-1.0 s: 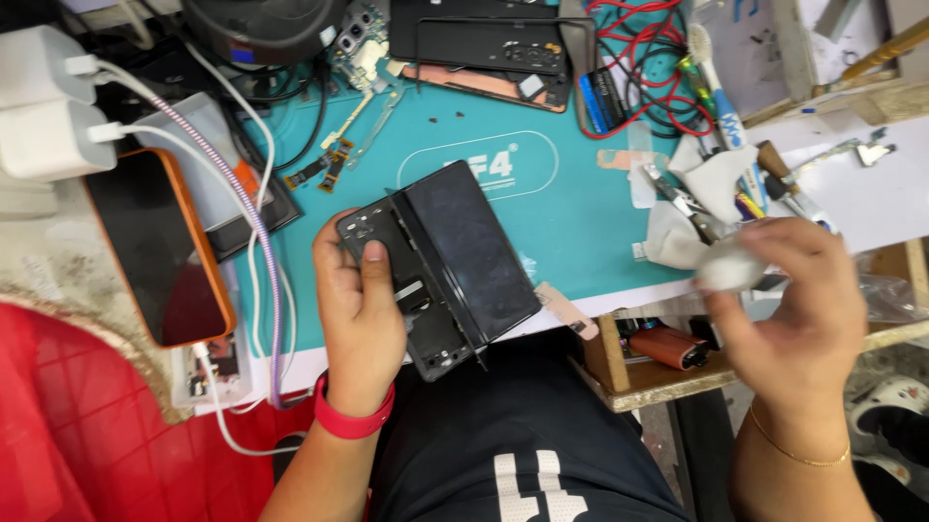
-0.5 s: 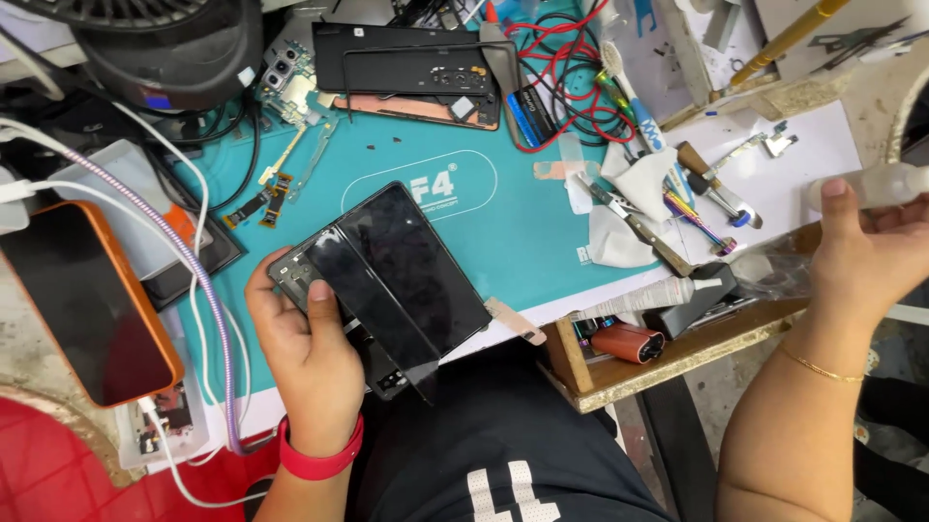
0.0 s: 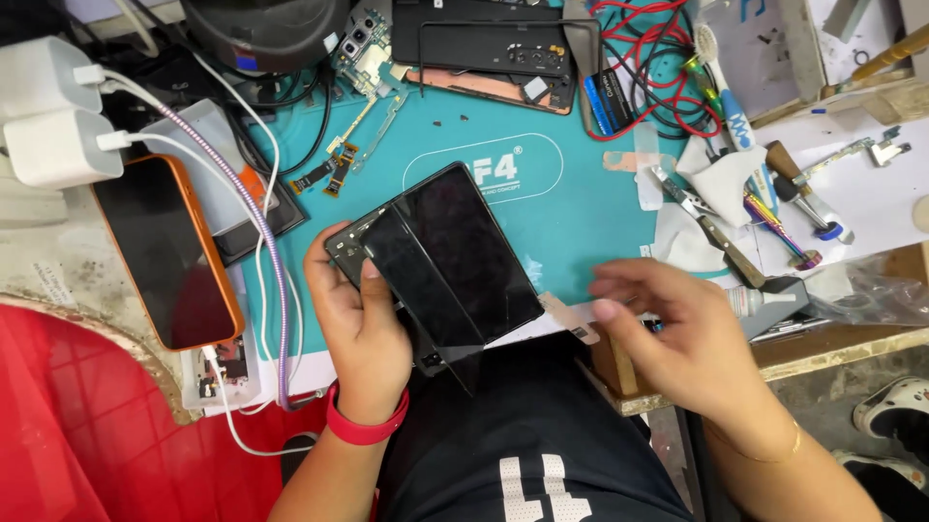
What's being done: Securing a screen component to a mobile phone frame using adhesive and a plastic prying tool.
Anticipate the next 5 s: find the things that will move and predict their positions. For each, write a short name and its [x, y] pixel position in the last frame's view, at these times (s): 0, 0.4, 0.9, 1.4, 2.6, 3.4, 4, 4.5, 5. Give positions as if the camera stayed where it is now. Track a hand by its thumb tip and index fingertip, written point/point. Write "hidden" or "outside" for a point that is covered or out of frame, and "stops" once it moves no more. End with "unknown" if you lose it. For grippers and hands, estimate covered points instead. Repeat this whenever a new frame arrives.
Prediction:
black foldable phone with loose screen: [436, 271] [433, 271] [432, 272] [433, 277] [425, 275] [440, 259] [511, 238] [507, 283] [507, 286]
pink plastic prying card: [568, 318] [552, 305] [547, 303] [541, 308] [578, 299] [593, 209] [665, 164] [632, 257] [632, 260]
left hand: [365, 263]/[349, 231] [359, 261]/[340, 227] [359, 262]/[337, 227] [365, 263]/[344, 227] [347, 267]/[324, 235] [377, 290]/[337, 281] [412, 285]/[417, 263] [396, 303]/[414, 271] [472, 278]/[463, 244]
right hand: [605, 306]/[600, 278] [557, 308]/[553, 317] [553, 306]/[549, 315] [547, 311]/[546, 319] [550, 302]/[554, 293] [564, 281]/[545, 260] [650, 206]/[638, 204] [639, 235]/[631, 232] [632, 248]/[630, 224]

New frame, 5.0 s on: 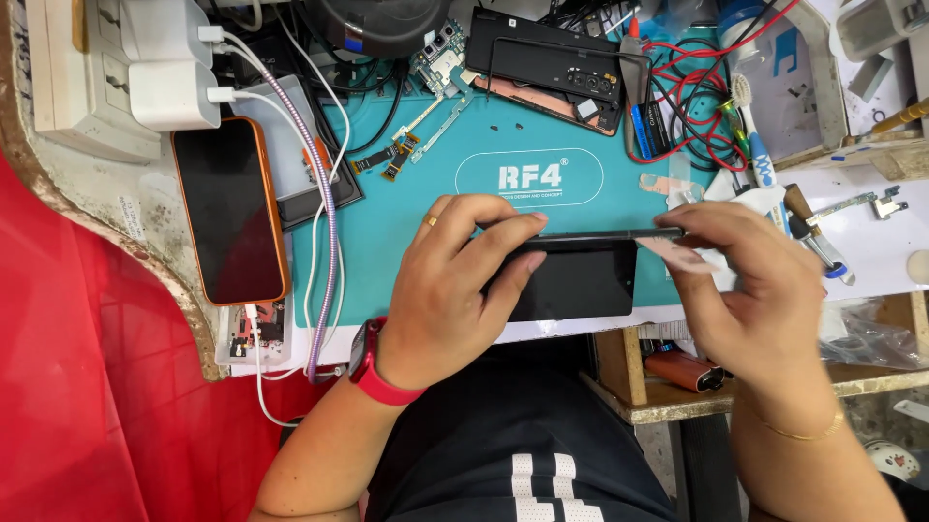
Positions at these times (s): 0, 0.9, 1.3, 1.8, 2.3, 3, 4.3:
black foldable phone with loose screen: [563, 265] [564, 260] [560, 258] [555, 261] [557, 262] [588, 264] [592, 279]
pink plastic prying card: [676, 255] [695, 259] [664, 261] [628, 264] [594, 242] [605, 266] [616, 263]
left hand: [538, 251]/[536, 219] [535, 238]/[530, 219] [535, 238]/[530, 216] [534, 239]/[529, 217] [547, 242]/[526, 221] [575, 254]/[545, 208] [566, 238]/[572, 257]
right hand: [678, 244]/[677, 224] [664, 222]/[650, 232] [638, 217]/[625, 234] [613, 230]/[596, 239] [605, 243]/[602, 221] [730, 211]/[721, 197] [705, 181]/[714, 185]

